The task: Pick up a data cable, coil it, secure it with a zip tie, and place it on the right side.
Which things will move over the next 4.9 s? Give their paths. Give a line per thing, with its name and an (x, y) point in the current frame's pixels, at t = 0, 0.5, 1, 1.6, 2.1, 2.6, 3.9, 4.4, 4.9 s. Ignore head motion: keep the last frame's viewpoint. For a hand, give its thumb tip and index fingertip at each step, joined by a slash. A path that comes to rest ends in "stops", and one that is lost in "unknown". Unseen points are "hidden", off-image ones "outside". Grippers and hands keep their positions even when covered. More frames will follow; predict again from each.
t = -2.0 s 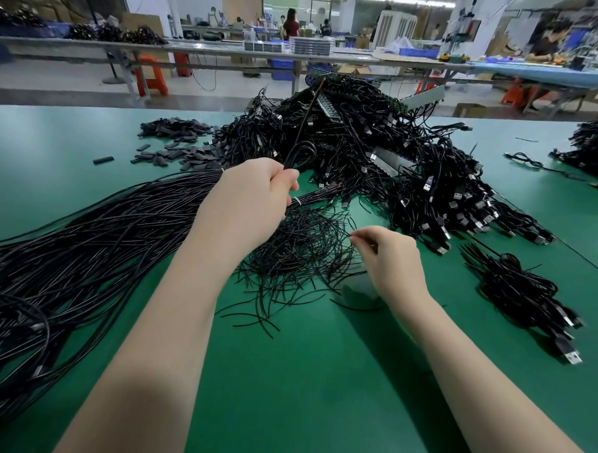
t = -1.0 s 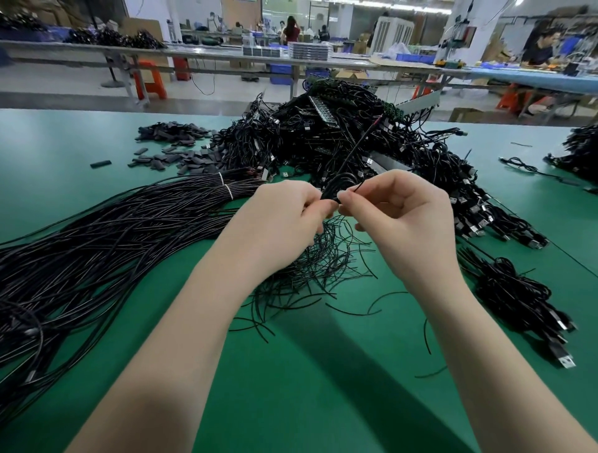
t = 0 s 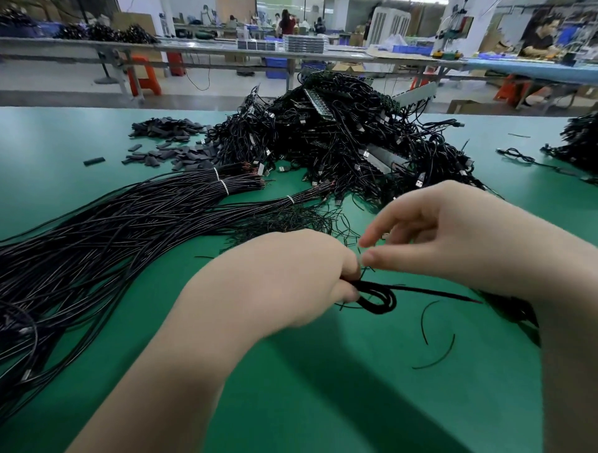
black USB data cable: (363, 291) (358, 197) (341, 177) (332, 156) (327, 148) (333, 165) (332, 144) (341, 140) (344, 144)
thin black twist tie: (361, 264) (365, 211) (348, 196) (337, 180) (342, 165) (346, 171) (340, 154) (349, 154) (352, 159)
left hand: (362, 280)/(354, 287) (360, 209)/(359, 231) (343, 178)/(339, 198) (333, 162)/(347, 159) (331, 156)/(341, 148) (344, 160)/(349, 170) (335, 144)/(346, 148) (344, 144)/(363, 139) (346, 145)/(352, 164)
right hand: (358, 263)/(355, 250) (358, 196)/(357, 213) (351, 189)/(354, 205) (330, 190)/(336, 183) (336, 175)/(337, 163) (365, 164)/(356, 164) (349, 165)/(346, 148) (356, 166)/(349, 157) (372, 154)/(364, 156)

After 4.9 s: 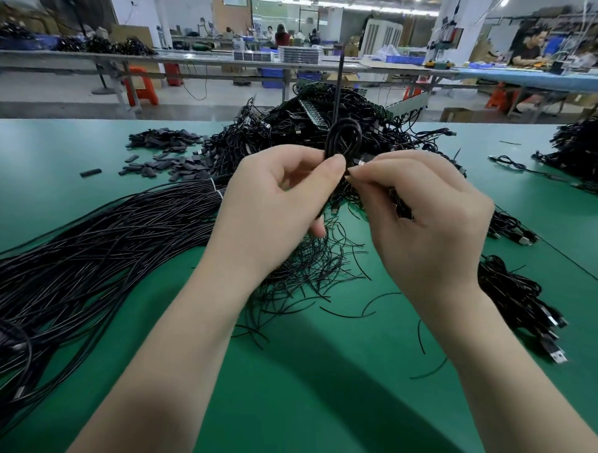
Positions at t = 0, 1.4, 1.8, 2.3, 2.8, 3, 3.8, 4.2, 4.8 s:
black USB data cable: (339, 159) (320, 191) (330, 191) (320, 190) (329, 191) (329, 190) (316, 191) (320, 190) (453, 194)
thin black twist tie: (347, 173) (337, 183) (336, 198) (333, 194) (332, 199) (333, 199) (325, 194) (328, 196) hidden
left hand: (341, 160)/(347, 178) (331, 184)/(328, 193) (336, 194)/(333, 184) (327, 194)/(325, 189) (333, 198)/(334, 188) (332, 198)/(334, 189) (321, 190)/(325, 183) (332, 192)/(336, 182) (313, 182)/(321, 166)
right hand: (367, 168)/(358, 170) (351, 185)/(344, 180) (343, 199)/(334, 198) (337, 193)/(331, 189) (341, 193)/(327, 203) (341, 194)/(328, 210) (333, 188)/(318, 204) (330, 200)/(332, 200) (447, 186)/(441, 172)

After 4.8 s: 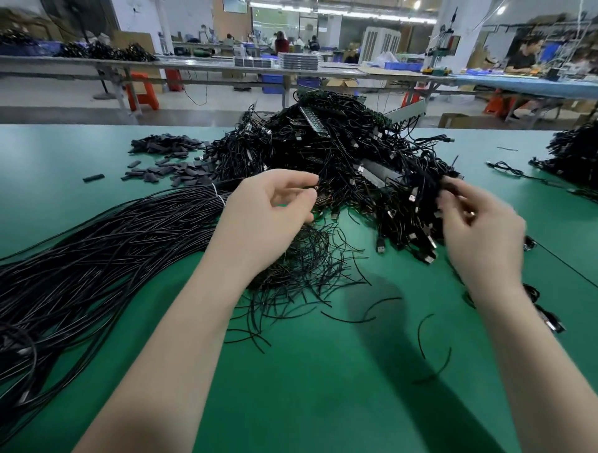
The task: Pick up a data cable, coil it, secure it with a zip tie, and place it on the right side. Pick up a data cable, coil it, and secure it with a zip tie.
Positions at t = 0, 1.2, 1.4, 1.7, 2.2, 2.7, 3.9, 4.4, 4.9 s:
black USB data cable: (450, 201) (508, 285) stops
black USB data cable: hidden (75, 128) (144, 111) (158, 98) (296, 264) (322, 314) (302, 220) (322, 193) (326, 226)
left hand: (314, 189)/(322, 173) (48, 90)/(63, 101) (115, 108)/(121, 115) (84, 232)/(106, 228) (148, 109)/(163, 141) (304, 140)/(347, 155) (284, 145)/(336, 149) (308, 166)/(348, 183) (335, 201)/(355, 240)
right hand: (445, 193)/(439, 179) (412, 263)/(413, 240) (229, 204)/(246, 136) (242, 3)/outside (416, 344)/(418, 349) (304, 209)/(300, 237) (303, 231)/(291, 258) (340, 202)/(322, 224) (350, 196)/(349, 235)

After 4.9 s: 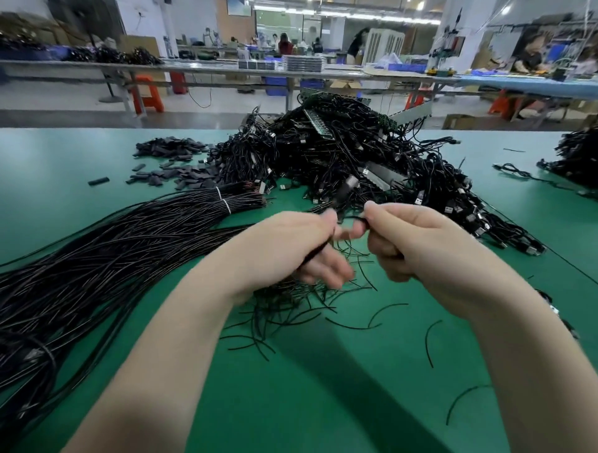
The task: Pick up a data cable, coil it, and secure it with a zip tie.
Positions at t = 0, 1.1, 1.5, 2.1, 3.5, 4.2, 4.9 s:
black USB data cable: (332, 234) (295, 201) (326, 223) (300, 248) (329, 252) (333, 213) (313, 205)
left hand: (340, 208)/(361, 248) (295, 162)/(333, 198) (333, 180)/(380, 222) (325, 178)/(361, 206) (355, 218)/(380, 271) (335, 184)/(358, 220) (317, 146)/(337, 186)
right hand: (356, 203)/(355, 243) (323, 225)/(328, 262) (370, 200)/(363, 180) (336, 293)/(333, 275) (377, 190)/(394, 241) (360, 208)/(338, 242) (303, 228)/(311, 235)

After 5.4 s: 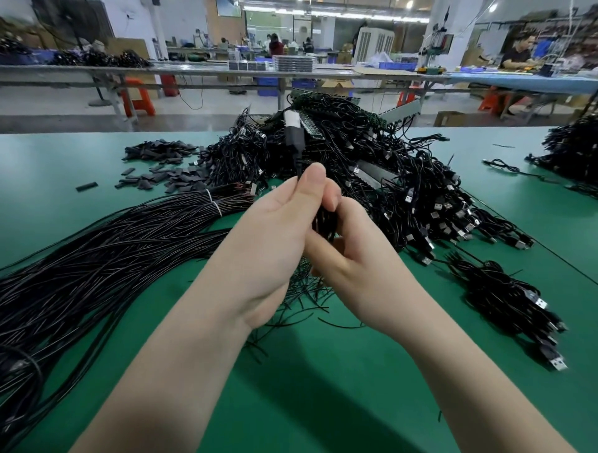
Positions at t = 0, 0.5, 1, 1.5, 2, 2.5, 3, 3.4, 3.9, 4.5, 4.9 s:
black USB data cable: (322, 219) (332, 220) (320, 277) (305, 322) (294, 280) (280, 274) (280, 271) (282, 271) (292, 280) (300, 288) (310, 291)
thin black twist tie: hidden hidden hidden hidden hidden hidden (315, 303) (321, 290) (297, 295) (301, 291) (305, 288)
left hand: (326, 170)/(332, 212) (320, 209)/(333, 215) (327, 272)/(320, 266) (304, 313)/(296, 337) (286, 278)/(285, 303) (276, 276)/(271, 296) (275, 273)/(275, 289) (276, 273)/(272, 301) (284, 288)/(284, 300) (293, 285)/(294, 287) (302, 289)/(293, 302)
right hand: (293, 229)/(307, 225) (328, 222)/(335, 253) (312, 272)/(333, 292) (325, 280)/(330, 276) (297, 285)/(301, 295) (326, 278)/(329, 272) (313, 295)/(315, 295) (323, 279)/(322, 280) (300, 288)/(286, 293) (312, 279)/(296, 287) (318, 279)/(308, 288)

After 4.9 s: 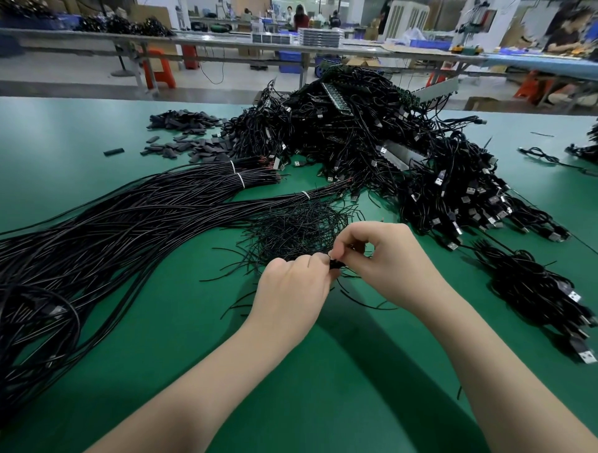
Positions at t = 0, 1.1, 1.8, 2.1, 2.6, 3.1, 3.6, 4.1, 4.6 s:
black USB data cable: (335, 264) (380, 302) (328, 245) (326, 233) (328, 234) (325, 233) (325, 245) (305, 259) (304, 268)
thin black twist tie: (332, 260) (387, 286) (336, 249) (327, 241) (325, 246) (324, 244) (326, 249) (318, 248) (311, 253)
left hand: (328, 261)/(316, 274) (383, 300)/(377, 315) (321, 235)/(332, 248) (319, 235)/(331, 243) (317, 233)/(330, 246) (317, 232)/(328, 243) (317, 239)/(326, 249) (314, 241)/(311, 259) (311, 242)/(314, 260)
right hand: (345, 252)/(335, 259) (393, 293)/(390, 278) (341, 243)/(355, 236) (321, 239)/(324, 255) (322, 246)/(322, 253) (324, 243)/(321, 246) (327, 249)/(334, 251) (345, 243)/(332, 252) (337, 251)/(321, 251)

